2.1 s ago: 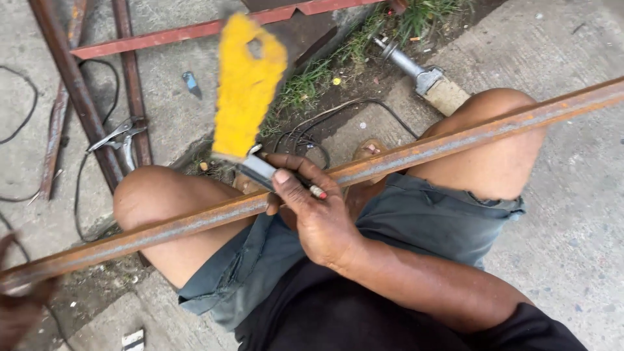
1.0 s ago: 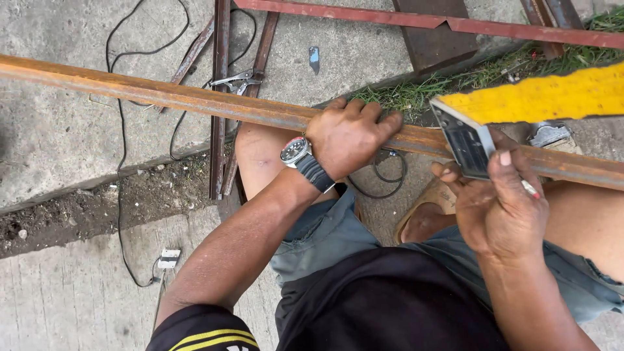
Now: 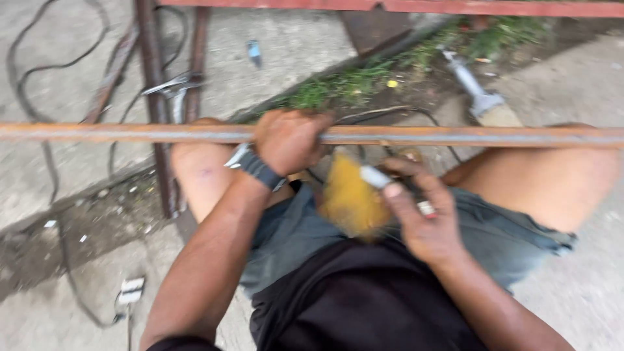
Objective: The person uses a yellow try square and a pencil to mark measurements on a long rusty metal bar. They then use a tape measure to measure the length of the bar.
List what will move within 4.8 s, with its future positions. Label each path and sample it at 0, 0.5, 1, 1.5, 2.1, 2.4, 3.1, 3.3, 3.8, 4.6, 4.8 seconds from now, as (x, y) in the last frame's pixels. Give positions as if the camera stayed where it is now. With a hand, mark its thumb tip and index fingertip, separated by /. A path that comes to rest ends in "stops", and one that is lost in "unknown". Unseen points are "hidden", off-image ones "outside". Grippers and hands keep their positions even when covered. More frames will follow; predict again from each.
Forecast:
long rusty metal angle bar: (356, 136) (373, 133) (416, 145) (446, 150) (402, 160) (421, 157) (444, 153) (444, 153) (444, 153) (433, 154) (437, 156)
yellow try square: (353, 193) (347, 219) (378, 215) (399, 176) (350, 191) (352, 188) (350, 162) (387, 132) (443, 118) (503, 125) (523, 129)
black pencil with red eraser: (413, 190) (427, 203) (453, 209) (481, 167) (440, 167) (437, 170) (448, 189) (432, 211) outside outside outside
left hand: (320, 145)/(331, 123) (319, 143)/(321, 124) (296, 151)/(298, 130) (255, 148)/(269, 134) (235, 160)/(240, 146) (290, 213)/(305, 145) (359, 193)/(342, 133) (384, 151)/(392, 135) (444, 170)/(450, 130) (495, 154)/(474, 135) (491, 189)/(496, 146)
right hand: (380, 191)/(383, 166) (392, 222)/(406, 190) (423, 230)/(436, 197) (447, 189)/(463, 152) (408, 181)/(422, 152) (404, 181)/(421, 153) (401, 204)/(431, 178) (402, 215)/(414, 207) outside (621, 155)/outside (609, 152)/outside

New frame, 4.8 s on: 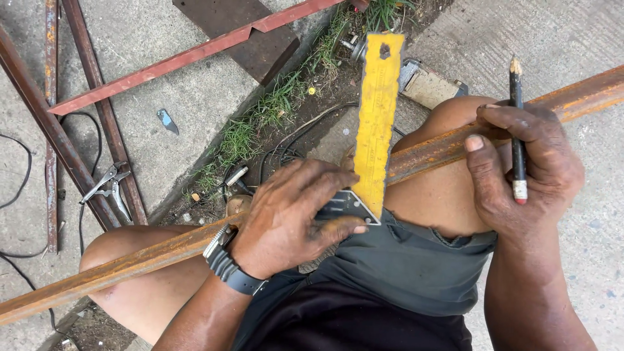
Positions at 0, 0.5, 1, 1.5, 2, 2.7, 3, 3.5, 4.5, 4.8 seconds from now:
long rusty metal angle bar: (327, 189) (327, 189) (330, 190) (334, 186) (326, 189) (328, 190) (332, 183) (335, 184) (336, 194) (338, 196)
yellow try square: (372, 151) (366, 173) (341, 221) (368, 194) (365, 188) (375, 184) (373, 179) (376, 180) (373, 186) (379, 184)
black pencil with red eraser: (518, 130) (502, 132) (503, 132) (454, 153) (437, 157) (496, 117) (465, 115) (465, 126) (466, 133) (471, 136)
left hand: (364, 226)/(354, 178) (346, 220)/(357, 184) (312, 187)/(301, 161) (377, 159)/(381, 144) (363, 197)/(317, 130) (376, 185)/(327, 136) (370, 176)/(323, 122) (371, 181)/(325, 129) (366, 192)/(316, 141) (372, 192)/(317, 144)
right hand: (477, 135)/(488, 115) (462, 135)/(472, 119) (461, 140)/(472, 120) (416, 162)/(415, 145) (399, 162)/(404, 154) (456, 129)/(465, 113) (428, 126)/(433, 118) (428, 132)/(436, 126) (428, 136)/(423, 132) (432, 144)/(444, 128)

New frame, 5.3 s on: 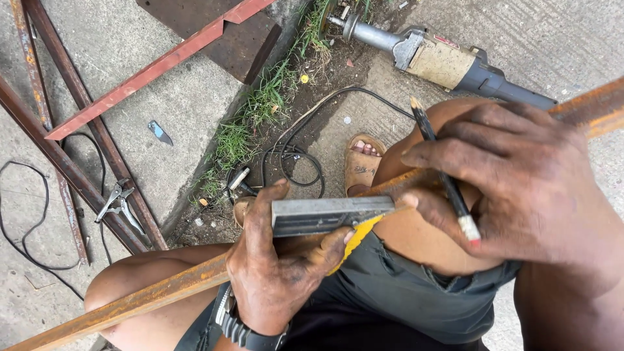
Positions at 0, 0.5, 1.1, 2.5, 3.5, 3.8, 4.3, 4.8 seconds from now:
long rusty metal angle bar: (317, 229) (312, 225) (312, 208) (301, 179) (311, 205) stops
yellow try square: (351, 224) (351, 225) (348, 219) (338, 215) (345, 223) stops
black pencil with red eraser: (446, 174) (450, 171) (428, 143) (408, 112) (435, 154) (432, 150) stops
left hand: (347, 229)/(276, 188) (344, 230)/(276, 182) (341, 215)/(279, 160) (329, 200)/(284, 179) (334, 222)/(270, 178) (334, 219)/(275, 172) (337, 215)/(280, 167) (339, 214)/(279, 163)
right hand: (402, 192)/(410, 158) (401, 191)/(398, 167) (387, 177)/(399, 148) (371, 158)/(384, 113) (402, 175)/(401, 161) (401, 176)/(397, 156) (402, 171)/(400, 150) (396, 174)/(398, 151)

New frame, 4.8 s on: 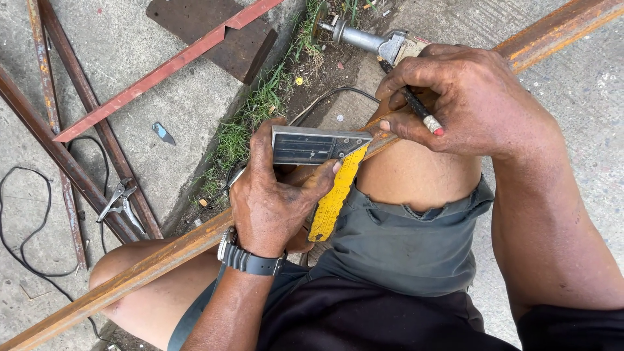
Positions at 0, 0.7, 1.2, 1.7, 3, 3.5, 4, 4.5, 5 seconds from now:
yellow try square: (341, 171) (340, 170) (341, 171) (340, 170) (339, 172) (339, 173) (339, 173) (336, 174) (317, 180)
black pencil with red eraser: (409, 97) (478, 131) (417, 198) (410, 192) (419, 200) (411, 191) (419, 191) (393, 223) (448, 195)
left hand: (334, 168)/(280, 121) (334, 164)/(275, 121) (336, 162)/(274, 117) (336, 162)/(276, 116) (337, 162)/(277, 117) (338, 162)/(277, 118) (338, 161)/(279, 118) (334, 164)/(274, 118) (258, 167)/(246, 183)
right hand: (383, 125)/(383, 104) (450, 121)/(439, 90) (402, 189)/(404, 172) (396, 183)/(394, 169) (406, 184)/(402, 175) (397, 177)/(394, 166) (408, 178)/(403, 171) (376, 209)/(371, 207) (437, 186)/(427, 172)

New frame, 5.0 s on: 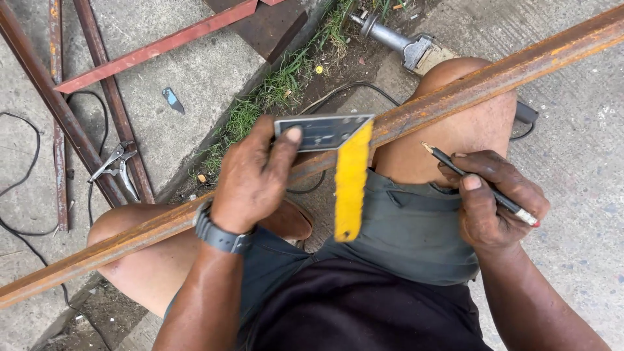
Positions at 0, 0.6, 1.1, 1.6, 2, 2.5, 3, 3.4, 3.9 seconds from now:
long rusty metal angle bar: (320, 156) (320, 156) (341, 152) (333, 146) (329, 151) (296, 167) (250, 186) (224, 203) (214, 215)
yellow try square: (351, 156) (325, 168) (325, 168) (323, 173) (326, 174) (309, 182) (282, 186) (331, 41) outside
black pencil with red eraser: (481, 184) (538, 157) (553, 56) (499, 44) (496, 80) (367, 185) (365, 179) hidden hidden
left hand: (295, 134)/(278, 150) (266, 167)/(245, 158) (264, 152)/(248, 157) (271, 133)/(260, 154) (274, 136)/(261, 150) (272, 143)/(268, 159) (276, 149)/(266, 150) (302, 179)/(279, 155) (318, 176)/(290, 156)
right hand: (471, 174)/(461, 161) (540, 152)/(520, 134) (528, 48)/(513, 35) (469, 29)/(462, 18) (467, 68)/(461, 45) (337, 198)/(346, 161) (344, 198)/(362, 160) (437, 48)/outside outside

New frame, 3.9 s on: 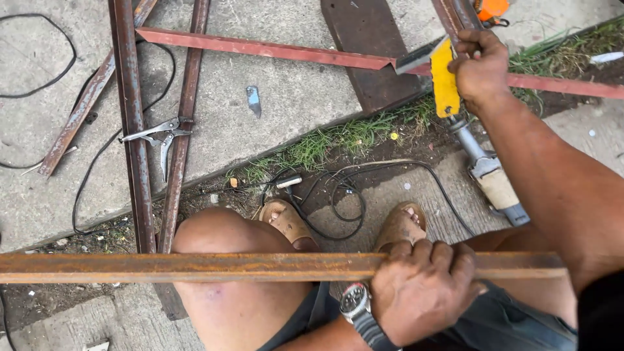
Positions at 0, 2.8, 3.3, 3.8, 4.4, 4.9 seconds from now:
long rusty metal angle bar: (327, 266) (345, 266) (340, 255) (356, 236) (352, 112) (341, 106)
yellow try square: (442, 68) (439, 26) stops
left hand: (487, 288)/(459, 256) (479, 290)/(465, 257) (391, 294)/(383, 276) (301, 219)/(304, 211) (232, 93)/(238, 88) (250, 89)/(268, 105)

